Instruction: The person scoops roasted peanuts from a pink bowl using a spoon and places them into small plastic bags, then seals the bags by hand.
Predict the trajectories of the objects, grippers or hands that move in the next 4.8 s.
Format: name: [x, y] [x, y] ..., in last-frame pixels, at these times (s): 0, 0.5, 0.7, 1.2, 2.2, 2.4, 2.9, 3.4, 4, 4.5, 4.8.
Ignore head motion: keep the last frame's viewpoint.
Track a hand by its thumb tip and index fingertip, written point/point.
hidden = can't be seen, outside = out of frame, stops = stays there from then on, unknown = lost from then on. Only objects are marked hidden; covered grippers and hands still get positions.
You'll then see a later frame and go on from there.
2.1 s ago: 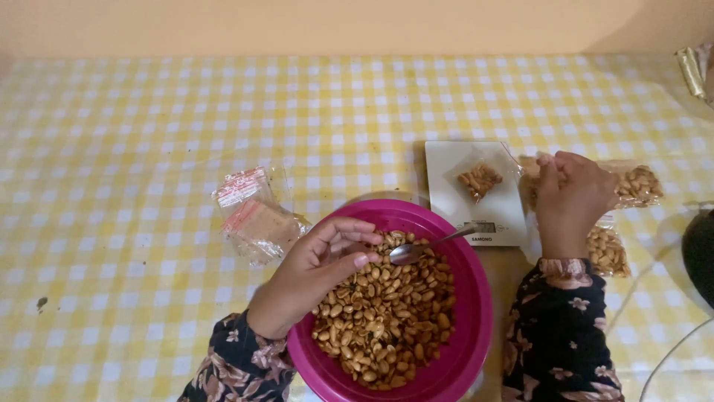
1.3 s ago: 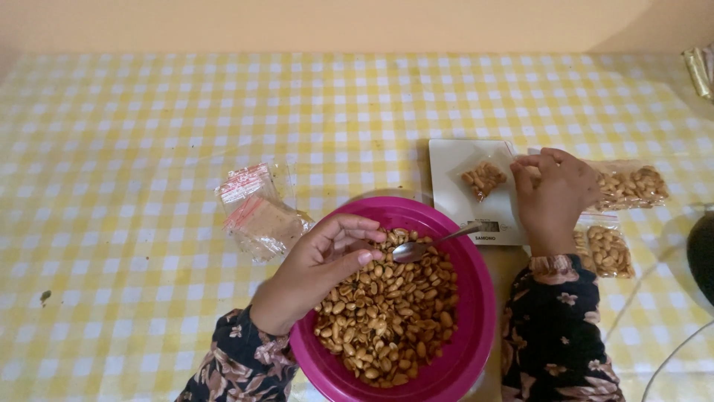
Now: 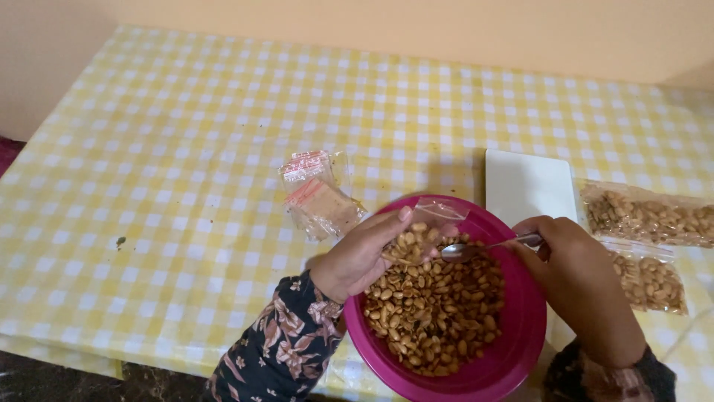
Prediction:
small clear zip bag of peanuts: [422, 232] [418, 236] [420, 237] [421, 238] [428, 247] [428, 245] [424, 220] [422, 218] [438, 231] [455, 234] [463, 241]
metal spoon: [491, 246] [543, 199] [523, 200] [481, 214] [482, 231] [483, 230] [526, 200] [494, 234] [471, 248] stops
left hand: [409, 211]/[450, 221] [408, 205]/[450, 229] [408, 205]/[450, 234] [414, 209]/[456, 228] [415, 214]/[444, 211] [417, 216]/[444, 212] [431, 247]/[440, 206] [421, 228]/[430, 213] [442, 263]/[440, 199] [443, 263]/[445, 240] [442, 258]/[446, 246]
right hand: [506, 246]/[509, 242] [615, 199]/[583, 202] [602, 190]/[568, 198] [533, 204]/[511, 213] [533, 194]/[512, 225] [518, 190]/[504, 219] [589, 172]/[558, 195] [512, 205]/[509, 209] [478, 235]/[474, 204] [480, 221]/[483, 229] [468, 242]/[453, 230]

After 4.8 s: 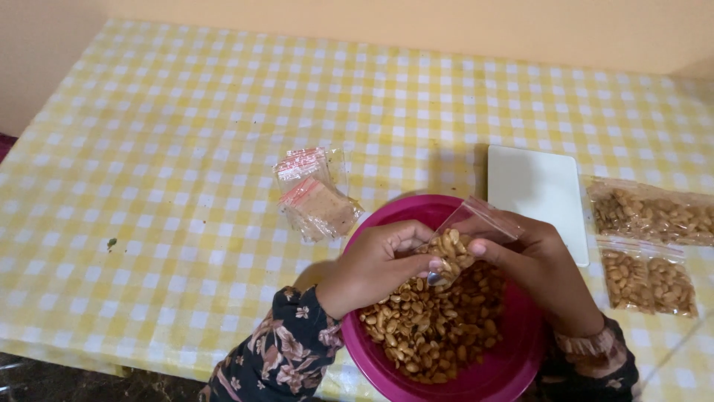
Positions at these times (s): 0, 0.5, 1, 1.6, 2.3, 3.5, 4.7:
small clear zip bag of peanuts: [464, 242] [585, 181] [545, 188] [542, 188] [542, 188] [542, 188] [400, 226]
metal spoon: [437, 276] [437, 276] [437, 276] [437, 276] [437, 276] [437, 276] [465, 256]
left hand: [441, 261]/[446, 248] [439, 258]/[446, 228] [439, 257]/[448, 231] [438, 258]/[448, 234] [438, 257]/[447, 234] [438, 258]/[447, 235] [375, 199]/[427, 209]
right hand: [468, 244]/[454, 231] [607, 175]/[595, 174] [563, 178]/[579, 174] [619, 172]/[620, 171] [667, 178]/[667, 180] [585, 180]/[587, 189] [476, 252]/[477, 219]

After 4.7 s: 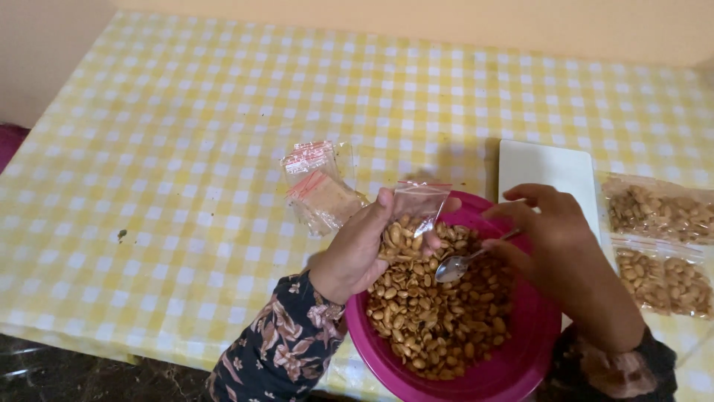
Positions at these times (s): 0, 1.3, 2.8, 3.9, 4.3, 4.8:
small clear zip bag of peanuts: [409, 222] [406, 219] [406, 218] [418, 237] [392, 224] [417, 232]
metal spoon: [477, 254] [487, 220] [468, 258] [510, 217] [534, 219] [497, 241]
left hand: [387, 194]/[440, 205] [401, 200]/[433, 190] [401, 195]/[433, 198] [419, 214]/[451, 206] [359, 183]/[424, 185] [425, 227]/[434, 224]
right hand: [489, 249]/[491, 216] [507, 204]/[496, 203] [487, 241]/[480, 248] [579, 240]/[555, 225] [596, 194]/[558, 212] [521, 203]/[534, 205]

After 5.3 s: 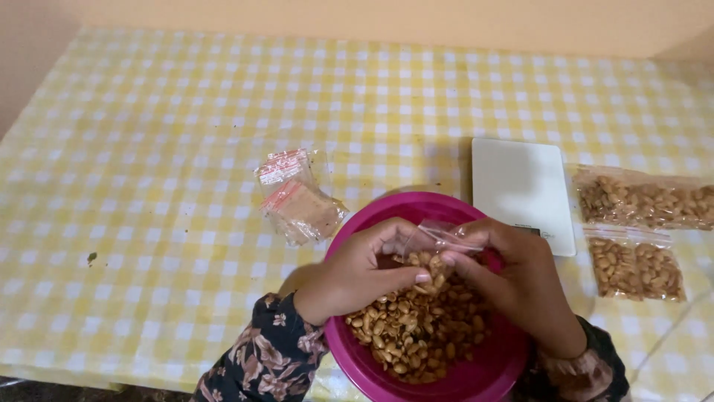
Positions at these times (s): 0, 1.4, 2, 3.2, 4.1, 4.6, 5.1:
small clear zip bag of peanuts: [433, 258] [526, 179] [526, 179] [526, 179] [448, 222] [410, 238] [415, 252]
left hand: [427, 273]/[433, 246] [419, 261]/[429, 243] [419, 259]/[429, 242] [420, 259]/[427, 242] [419, 272]/[415, 210] [416, 257]/[416, 238] [408, 246]/[403, 241]
right hand: [445, 258]/[449, 250] [617, 160]/[622, 160] [661, 180]/[663, 153] [565, 168]/[561, 175] [484, 201]/[492, 201] [423, 241]/[410, 225] [423, 247]/[415, 236]

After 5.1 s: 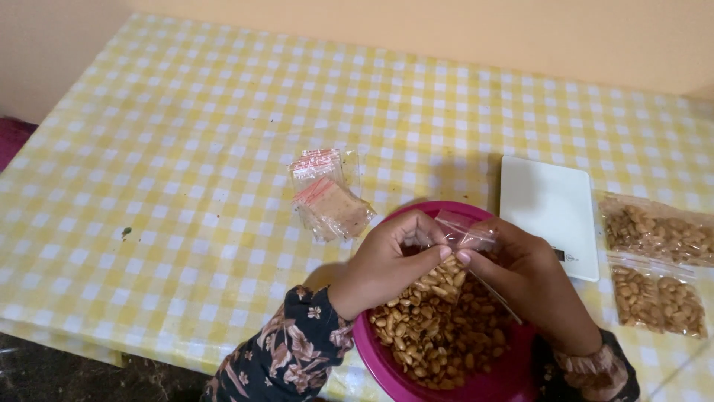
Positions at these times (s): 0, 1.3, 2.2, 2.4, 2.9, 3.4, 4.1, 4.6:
small clear zip bag of peanuts: [452, 258] [448, 242] [454, 247] [453, 244] [456, 259] [453, 259] [450, 251] [457, 263]
left hand: [446, 251]/[442, 246] [454, 260]/[450, 252] [449, 246]/[457, 237] [449, 247]/[455, 238] [454, 255]/[458, 245] [460, 261]/[457, 252] [439, 240]/[443, 231] [462, 262]/[464, 242]
right hand: [460, 253]/[451, 243] [476, 240]/[468, 242] [471, 242]/[460, 240] [480, 235]/[468, 235] [454, 258]/[449, 244] [458, 259]/[454, 246] [472, 243]/[455, 237] [456, 262]/[450, 245]

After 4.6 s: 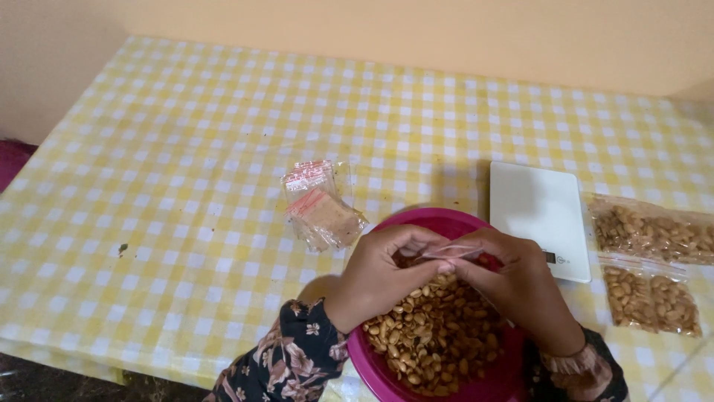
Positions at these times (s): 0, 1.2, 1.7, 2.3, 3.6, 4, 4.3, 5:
small clear zip bag of peanuts: [444, 267] [443, 267] [442, 267] [442, 268] [441, 257] [428, 266] [428, 273] [438, 274]
left hand: [448, 266]/[449, 247] [444, 263]/[444, 244] [440, 260]/[440, 247] [440, 258]/[444, 250] [432, 250]/[436, 248] [444, 263]/[444, 253] [440, 270]/[439, 263] [428, 260]/[428, 255]
right hand: [444, 266]/[438, 250] [454, 259]/[446, 251] [446, 264]/[447, 253] [451, 258]/[444, 253] [473, 237]/[461, 243] [456, 255]/[453, 258] [456, 262]/[452, 272] [471, 253]/[464, 263]

